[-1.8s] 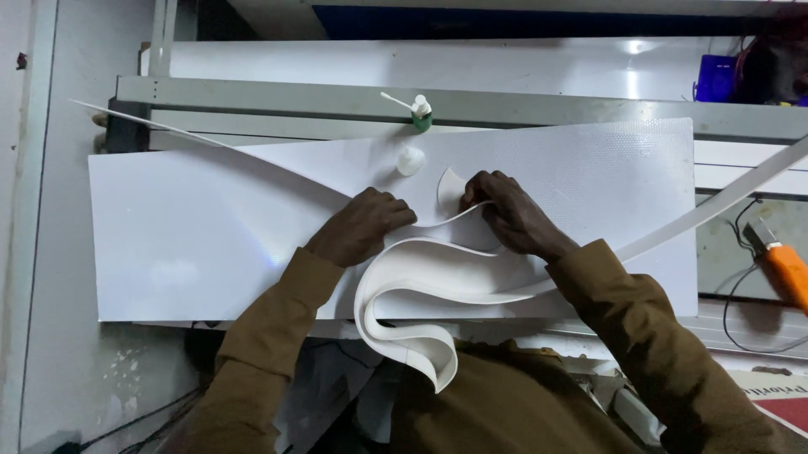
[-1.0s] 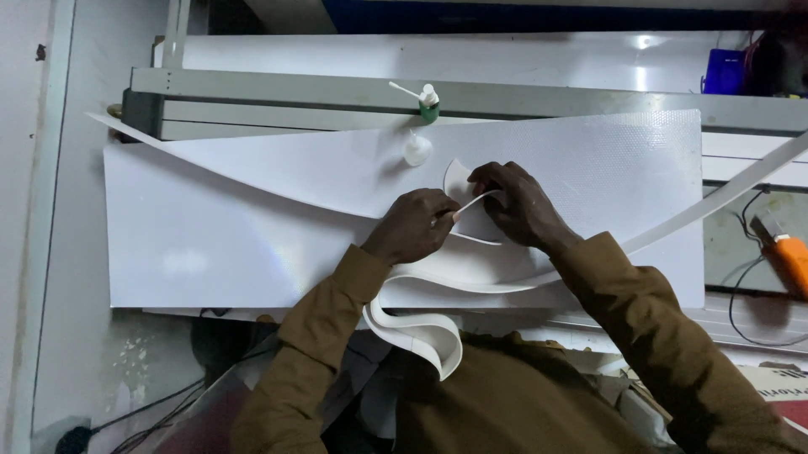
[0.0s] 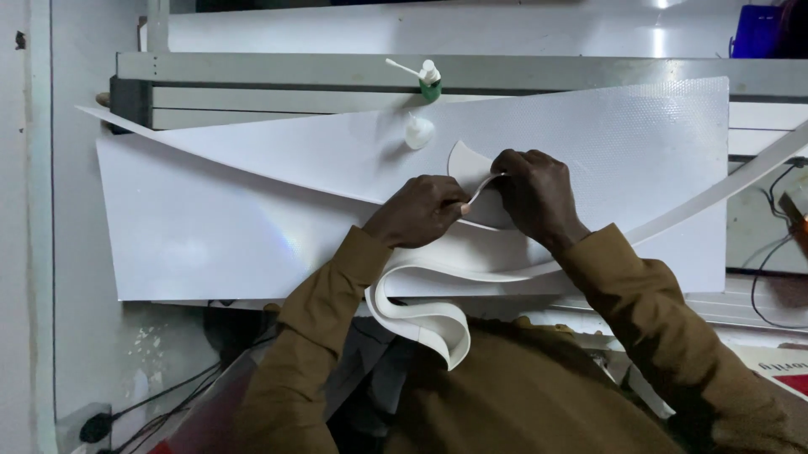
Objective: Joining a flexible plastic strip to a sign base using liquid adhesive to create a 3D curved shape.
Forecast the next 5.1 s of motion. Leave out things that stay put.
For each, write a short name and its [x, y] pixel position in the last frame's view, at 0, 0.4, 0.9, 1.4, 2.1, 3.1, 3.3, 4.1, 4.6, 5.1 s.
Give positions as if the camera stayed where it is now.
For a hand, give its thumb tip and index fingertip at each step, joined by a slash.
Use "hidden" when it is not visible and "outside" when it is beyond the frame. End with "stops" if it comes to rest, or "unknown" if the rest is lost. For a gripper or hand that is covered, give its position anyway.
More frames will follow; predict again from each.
long flexible white plastic strip: [309, 189] [313, 189] [330, 209] [331, 205] [332, 204] [328, 203] [333, 202] [340, 200] [327, 207] [299, 171]
curved white sign base with raised walls: [448, 259] [448, 259] [448, 259] [448, 259] [448, 259] [448, 259] [448, 259] [494, 251] [491, 251] [364, 230]
left hand: [462, 204]/[469, 207] [466, 208]/[476, 188] [468, 206]/[475, 194] [473, 206]/[485, 184] [476, 206]/[482, 193] [475, 215]/[482, 208] [478, 211]/[479, 207] [483, 206]/[481, 206] [474, 211]/[478, 207] [435, 203]/[436, 193]
right hand: [503, 179]/[498, 169] [500, 180]/[491, 151] [502, 182]/[497, 142] [499, 182]/[496, 138] [502, 182]/[491, 178] [500, 189]/[496, 193] [506, 187]/[486, 151] [527, 229]/[532, 173] [526, 228]/[519, 174] [475, 228]/[473, 182]

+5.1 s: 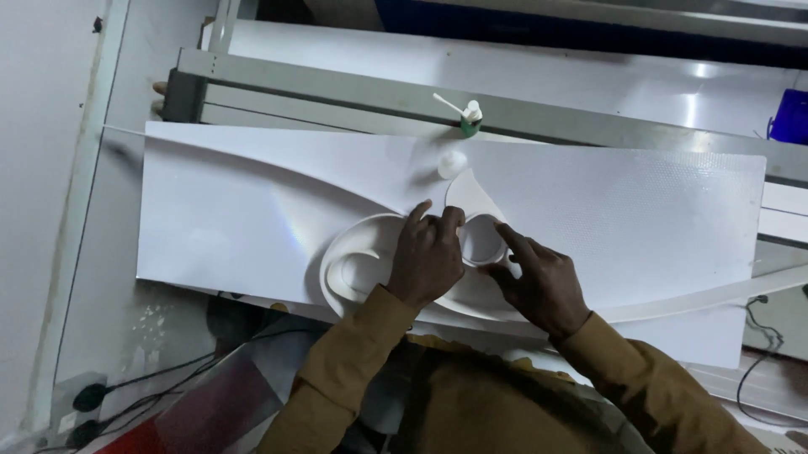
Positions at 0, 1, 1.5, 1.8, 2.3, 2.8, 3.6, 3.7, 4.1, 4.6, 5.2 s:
long flexible white plastic strip: [331, 185] [316, 168] [330, 172] [331, 171] [339, 160] [349, 169] [352, 179] [353, 181] [348, 173] [344, 175] [330, 150]
curved white sign base with raised walls: [385, 252] [354, 234] [361, 231] [361, 234] [366, 239] [363, 242] [367, 246] [368, 247] [368, 245] [364, 244] [362, 230]
white glue bottle with nozzle: [452, 164] [452, 164] [452, 164] [452, 164] [452, 164] [452, 164] [452, 164] [452, 164] [452, 164] [452, 164] [476, 170]
left hand: [455, 235]/[458, 226] [433, 237]/[429, 238] [436, 235]/[428, 236] [439, 229]/[430, 228] [440, 228]/[432, 225] [442, 227]/[432, 228] [437, 225]/[435, 230] [437, 225]/[434, 231] [439, 225]/[434, 234] [433, 223]/[432, 234] [425, 216]/[427, 229]
right hand: [492, 265]/[497, 221] [464, 271]/[445, 226] [458, 273]/[444, 223] [460, 272]/[444, 222] [464, 270]/[448, 221] [463, 267]/[450, 222] [462, 264]/[451, 222] [462, 264]/[452, 221] [465, 263]/[453, 222] [447, 177]/[449, 126] [464, 181]/[468, 147]

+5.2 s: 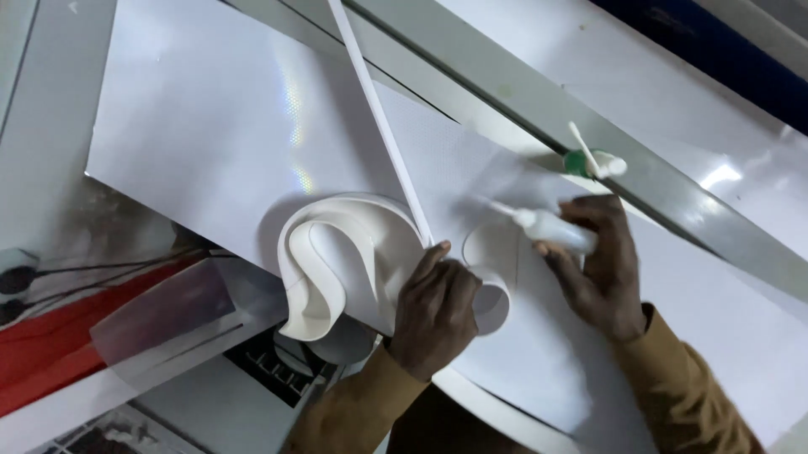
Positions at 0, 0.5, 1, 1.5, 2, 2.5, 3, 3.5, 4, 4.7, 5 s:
long flexible white plastic strip: [385, 132] [390, 144] [387, 149] [389, 152] [391, 150] [391, 151] [392, 151] [389, 154] [377, 137] [377, 140] [383, 160]
white glue bottle with nozzle: [558, 231] [573, 242] [558, 247] [557, 252] [549, 253] [552, 249] [568, 250] [578, 235] [462, 190] stops
small green spray bottle: [588, 164] [588, 164] [588, 164] [588, 164] [588, 164] [588, 164] [588, 164] [588, 164] [588, 164] [593, 223] [590, 270]
right hand: [542, 247]/[567, 206] [555, 251]/[569, 225] [541, 255]/[553, 227] [537, 260]/[550, 232] [528, 263]/[539, 232] [533, 260]/[544, 233] [547, 258]/[558, 230] [551, 253]/[583, 217] [463, 214]/[459, 174] [600, 204]/[571, 212] [573, 227]/[555, 249]

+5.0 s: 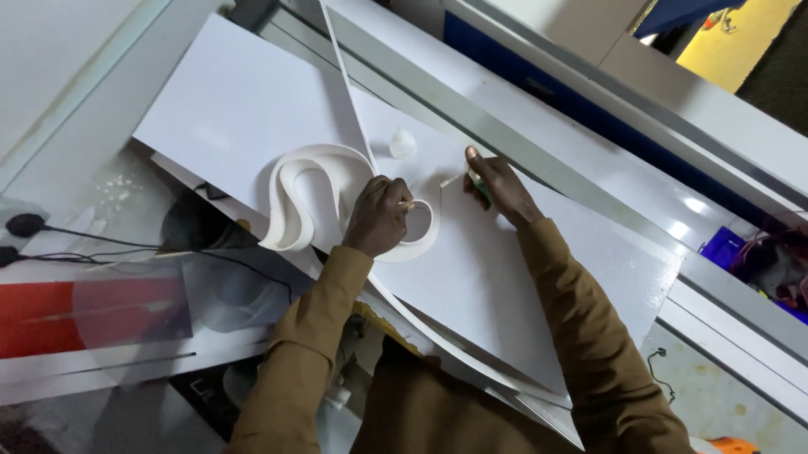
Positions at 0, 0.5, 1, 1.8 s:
long flexible white plastic strip: [353, 107] [343, 85] [348, 89] [338, 75]
small green spray bottle: [478, 184] [483, 193] [517, 271] [517, 271]
right hand: [463, 147]/[461, 184] [476, 153]/[470, 192] [514, 218]/[522, 187] [420, 245]/[417, 202]

